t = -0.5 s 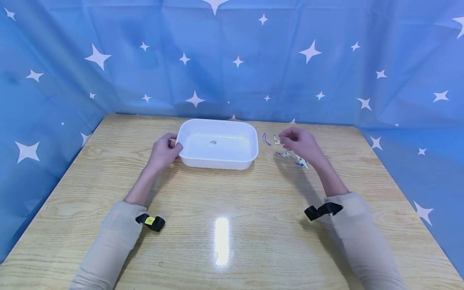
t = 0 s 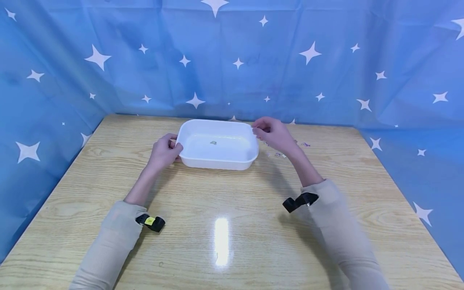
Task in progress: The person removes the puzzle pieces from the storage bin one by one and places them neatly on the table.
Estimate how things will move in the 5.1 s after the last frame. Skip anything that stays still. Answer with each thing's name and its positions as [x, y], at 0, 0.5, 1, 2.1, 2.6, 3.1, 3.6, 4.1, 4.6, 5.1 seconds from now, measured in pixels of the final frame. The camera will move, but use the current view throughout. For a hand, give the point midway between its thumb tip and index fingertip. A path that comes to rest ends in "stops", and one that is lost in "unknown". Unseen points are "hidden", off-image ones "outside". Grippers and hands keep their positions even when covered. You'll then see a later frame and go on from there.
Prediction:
small gray-green puzzle piece: [213, 143] [213, 143] [213, 143] [214, 143] [215, 139] [231, 136] [252, 137] [277, 142] [301, 151] [310, 157]
right hand: [258, 128] [233, 134] [222, 138] [220, 144] [222, 139] [238, 135] [259, 135] [286, 141] [309, 151] [317, 155]

